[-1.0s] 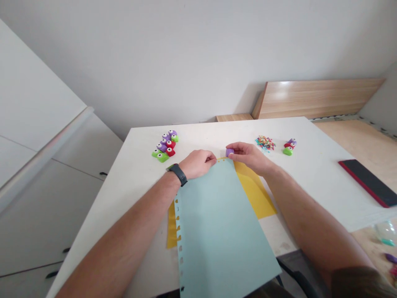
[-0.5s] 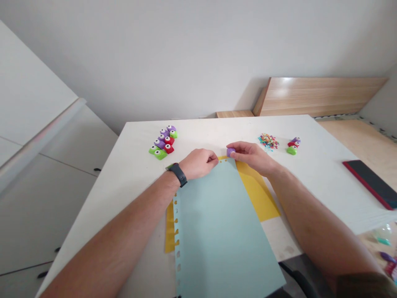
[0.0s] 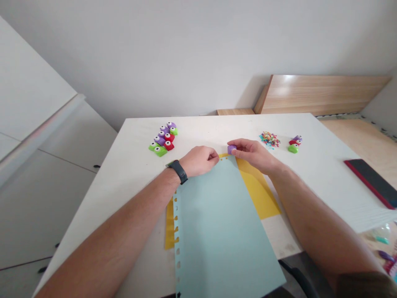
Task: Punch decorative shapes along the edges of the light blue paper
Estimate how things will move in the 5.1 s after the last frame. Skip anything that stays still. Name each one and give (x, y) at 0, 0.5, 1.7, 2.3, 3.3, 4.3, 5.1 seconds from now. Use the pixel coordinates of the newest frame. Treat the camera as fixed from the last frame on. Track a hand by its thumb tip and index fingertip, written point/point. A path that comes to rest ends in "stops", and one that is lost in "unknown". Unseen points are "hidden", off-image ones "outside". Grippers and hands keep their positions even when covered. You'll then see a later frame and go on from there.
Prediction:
right hand: (231, 151)/(228, 145) (231, 153)/(227, 146) (230, 156)/(225, 151) (230, 157)/(225, 153) stops

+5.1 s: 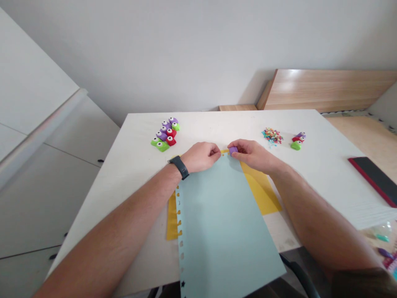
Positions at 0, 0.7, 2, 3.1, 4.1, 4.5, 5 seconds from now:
right hand: (232, 154)/(228, 152) (232, 156)/(228, 152) (232, 156)/(228, 151) (229, 162)/(227, 154) (231, 152)/(226, 146) (231, 159)/(226, 149) (231, 159)/(226, 150)

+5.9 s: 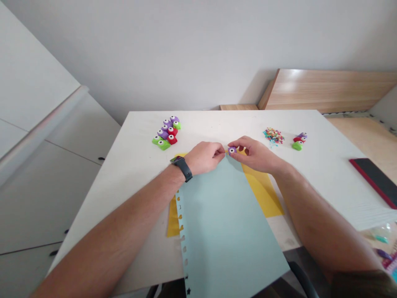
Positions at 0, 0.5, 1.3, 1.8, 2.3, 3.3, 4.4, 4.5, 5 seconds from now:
right hand: (232, 153)/(228, 148) (233, 154)/(228, 149) (237, 155)/(228, 149) (235, 153)/(228, 148) (235, 153)/(229, 148) (234, 152)/(232, 151) (235, 151)/(236, 151) (235, 150)/(236, 150) (235, 150)/(231, 149)

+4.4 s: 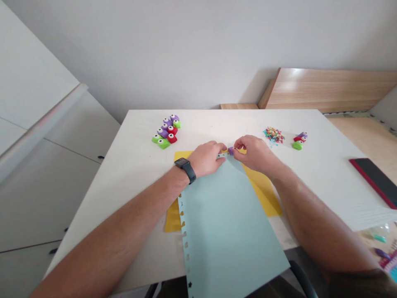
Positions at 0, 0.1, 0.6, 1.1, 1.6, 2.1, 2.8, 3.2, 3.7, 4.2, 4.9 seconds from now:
purple craft punch: (231, 151) (231, 151) (232, 149) (237, 142) (240, 140) (250, 135) (253, 137) (253, 133) (254, 132) (249, 136) (253, 129)
right hand: (235, 150)/(236, 150) (235, 149)/(236, 149) (235, 149)/(231, 148) (240, 141)/(238, 142) (244, 134)/(243, 142) (253, 130)/(253, 137) (256, 135)/(254, 136) (257, 134)/(255, 134) (257, 131)/(256, 133) (253, 129)/(252, 138) (255, 130)/(253, 131)

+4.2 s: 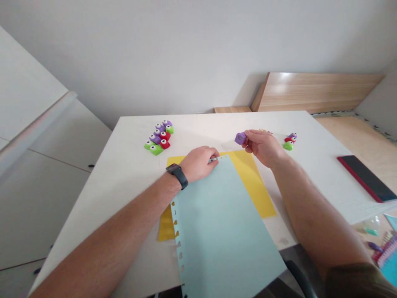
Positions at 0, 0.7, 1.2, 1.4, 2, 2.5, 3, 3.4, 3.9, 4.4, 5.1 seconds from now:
purple craft punch: (241, 138) (244, 132) (244, 137) (243, 140) (239, 136) (239, 136) (238, 139) (226, 145) (228, 149) (227, 153) (227, 154)
left hand: (217, 161)/(219, 159) (217, 161)/(218, 159) (217, 161)/(219, 158) (217, 161)/(219, 159) (217, 161)/(219, 159) (217, 161)/(219, 159) (217, 161)/(218, 159) (229, 158)/(224, 148) (228, 155)/(228, 149) (231, 158)/(226, 154) (230, 159)/(227, 154)
right hand: (244, 132)/(243, 140) (247, 132)/(245, 134) (245, 139)/(243, 138) (244, 141)/(242, 142) (243, 132)/(243, 134) (245, 131)/(242, 136) (244, 132)/(240, 138) (230, 142)/(229, 142) (230, 140)/(229, 156) (224, 145)/(228, 158) (223, 147)/(222, 160)

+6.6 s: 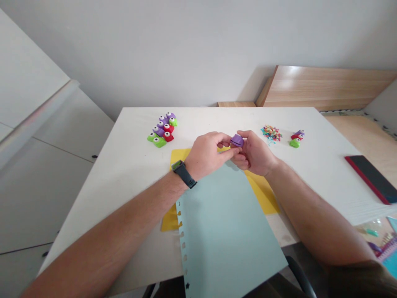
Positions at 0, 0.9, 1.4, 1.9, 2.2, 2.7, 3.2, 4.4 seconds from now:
left hand: (238, 150)/(235, 144) (232, 142)/(234, 146) (232, 142)/(234, 143) (234, 142)/(235, 142) (233, 142)/(234, 142) (231, 143)/(232, 145) (230, 143)/(231, 145) (236, 149)/(234, 141)

